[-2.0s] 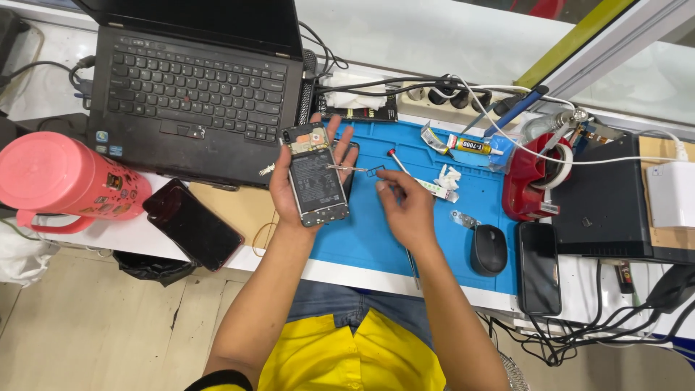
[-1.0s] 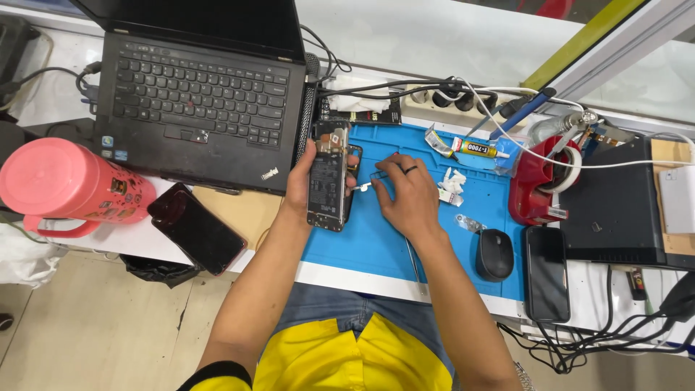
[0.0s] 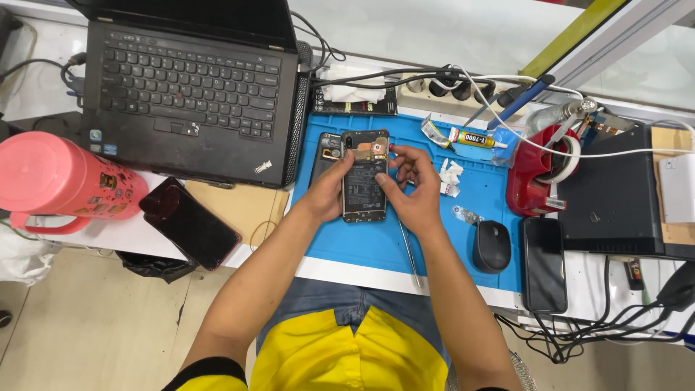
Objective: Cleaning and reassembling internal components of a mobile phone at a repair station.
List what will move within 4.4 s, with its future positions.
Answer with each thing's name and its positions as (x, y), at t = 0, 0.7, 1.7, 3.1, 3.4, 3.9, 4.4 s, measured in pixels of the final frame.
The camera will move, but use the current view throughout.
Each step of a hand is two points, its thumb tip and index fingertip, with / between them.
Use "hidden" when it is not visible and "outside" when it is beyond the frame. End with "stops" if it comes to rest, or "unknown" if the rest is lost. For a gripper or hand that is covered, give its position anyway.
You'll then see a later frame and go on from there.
opened phone with exposed battery: (365, 177) (365, 179) (372, 189) (367, 182) (365, 180) (364, 182) (359, 174)
left hand: (353, 145)/(382, 150) (346, 149)/(390, 162) (360, 161)/(399, 177) (348, 153)/(380, 152) (360, 159)/(374, 148) (360, 165)/(370, 150) (358, 159)/(373, 144)
right hand: (382, 172)/(396, 149) (410, 183)/(425, 163) (421, 169)/(431, 147) (394, 179)/(358, 169) (402, 178)/(377, 170) (403, 175)/(378, 170) (533, 142)/(520, 132)

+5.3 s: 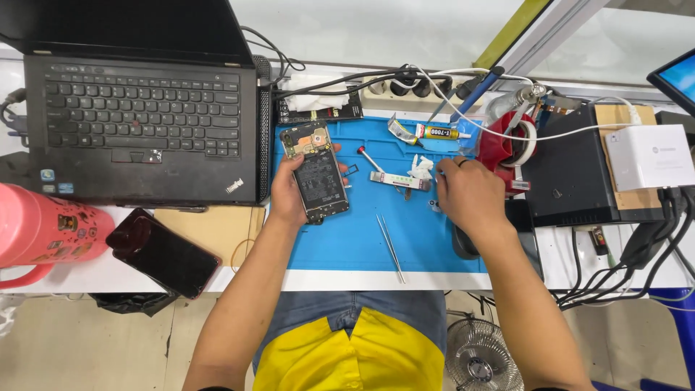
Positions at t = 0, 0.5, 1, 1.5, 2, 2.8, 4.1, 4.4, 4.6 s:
small white cleaning brush: hidden hidden hidden hidden hidden hidden (504, 299) (492, 359) (486, 311)
crumpled white tissue: (421, 167) (424, 165) (439, 164) (454, 163) stops
left hand: (307, 155)/(322, 138) (308, 154)/(321, 137) (310, 156)/(324, 136) (309, 155)/(332, 138) (307, 155)/(331, 139) (307, 154)/(329, 139) (320, 156)/(325, 148) (324, 154)/(328, 146) (336, 160)/(339, 149)
right hand: (443, 178)/(441, 171) (438, 180)/(427, 167) (426, 171)/(417, 166) (584, 91)/(579, 73) (573, 107)/(563, 105) (576, 110)/(569, 114) (512, 308)/(505, 303) (500, 368)/(500, 362) (486, 319)/(485, 312)

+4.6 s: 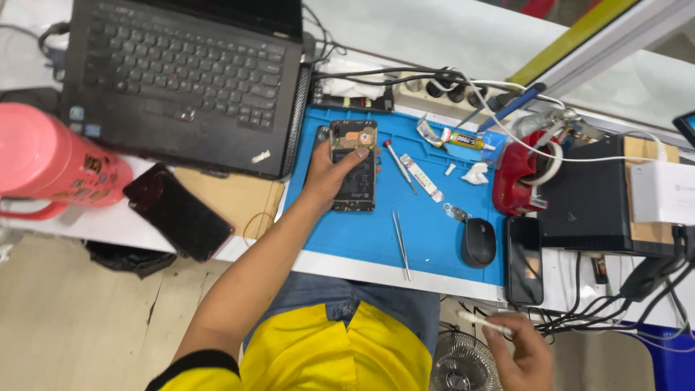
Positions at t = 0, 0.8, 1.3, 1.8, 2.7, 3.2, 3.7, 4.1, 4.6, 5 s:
small white cleaning brush: (486, 324) (400, 152) (404, 154) (401, 154) (404, 151) (414, 148) (392, 156) (397, 151) (406, 152) (397, 152)
left hand: (368, 151)/(370, 141) (384, 157)/(377, 144) (386, 160)/(380, 147) (382, 158)/(376, 145) (377, 160)/(373, 147) (372, 160)/(375, 147) (370, 160)/(370, 146) (375, 158)/(377, 148) (378, 162)/(373, 147) (372, 154)/(365, 139)
right hand: (485, 331)/(485, 324) (407, 151)/(398, 150) (414, 150)/(405, 149) (413, 151)/(403, 150) (411, 150)/(402, 148) (422, 150)/(413, 146) (406, 151)/(394, 152) (410, 151)/(399, 149) (421, 149)/(406, 149) (409, 154)/(397, 154)

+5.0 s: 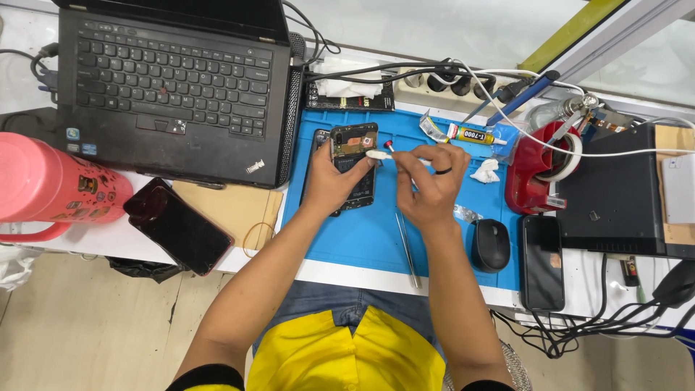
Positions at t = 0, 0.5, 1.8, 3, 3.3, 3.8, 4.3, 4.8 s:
opened phone with exposed battery: (353, 167) (352, 168) (370, 168) stops
small white cleaning brush: (393, 156) (407, 149) (387, 157) (385, 161) (388, 160) (386, 160) stops
left hand: (369, 159)/(361, 143) (368, 160)/(361, 145) (369, 168)/(369, 132) (373, 169)/(356, 126) (373, 169)/(358, 127) (369, 170)/(371, 135) (371, 170)/(365, 132) (370, 170)/(371, 134)
right hand: (406, 158)/(393, 159) (421, 151)/(408, 150) (395, 157)/(384, 159) stops

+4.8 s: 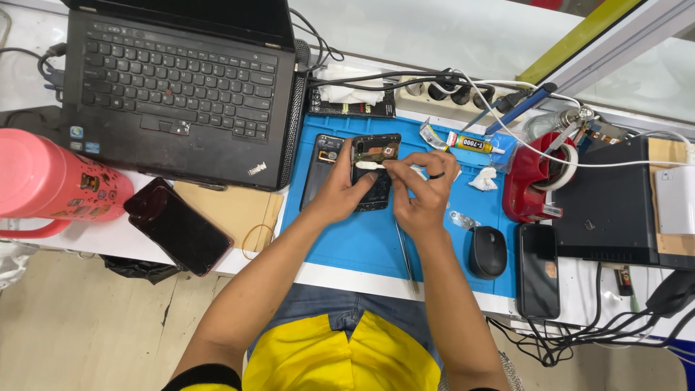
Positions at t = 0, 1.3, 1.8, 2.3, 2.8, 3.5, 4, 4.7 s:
opened phone with exposed battery: (372, 173) (367, 174) (368, 174) (368, 174) (367, 175) (370, 176) (370, 179) (346, 153)
small white cleaning brush: (383, 166) (409, 156) (404, 162) (397, 162) (413, 157) (380, 166) (377, 168) (398, 166)
left hand: (370, 174)/(373, 139) (358, 164)/(358, 129) (354, 163)/(353, 132) (355, 163)/(354, 131) (356, 166)/(359, 134) (361, 173)/(372, 139) (360, 173)/(375, 142) (336, 154)/(332, 112)
right hand: (400, 163)/(384, 166) (425, 160)/(411, 154) (411, 162)/(398, 161) (412, 159)/(394, 161) (421, 160)/(405, 159) (398, 165)/(378, 165) (393, 166)/(376, 167) (387, 171)/(385, 157)

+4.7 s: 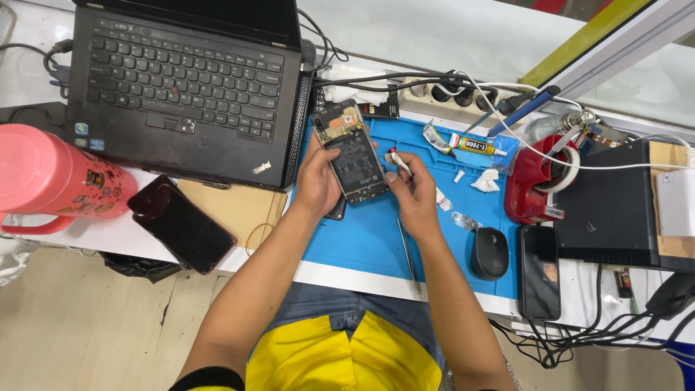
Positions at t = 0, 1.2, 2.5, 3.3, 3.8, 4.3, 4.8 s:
opened phone with exposed battery: (351, 152) (317, 138) (333, 146) (381, 204) (383, 203) (379, 212) (384, 217)
small white cleaning brush: (403, 165) hidden (451, 192) stops
metal tweezers: (408, 256) (408, 256) (408, 256) (408, 256) (420, 252) (423, 243) (425, 200)
left hand: (342, 152)/(337, 111) (305, 139)/(301, 103) (321, 145)/(322, 106) (375, 191)/(376, 154) (374, 195)/(372, 156) (373, 203)/(366, 165) (376, 205)/(369, 170)
right hand: (392, 171)/(390, 157) (409, 185)/(409, 172) (361, 179)/(357, 169) (409, 226)/(413, 215) (413, 247)/(417, 229) (419, 242)/(418, 231) (418, 197)/(415, 191)

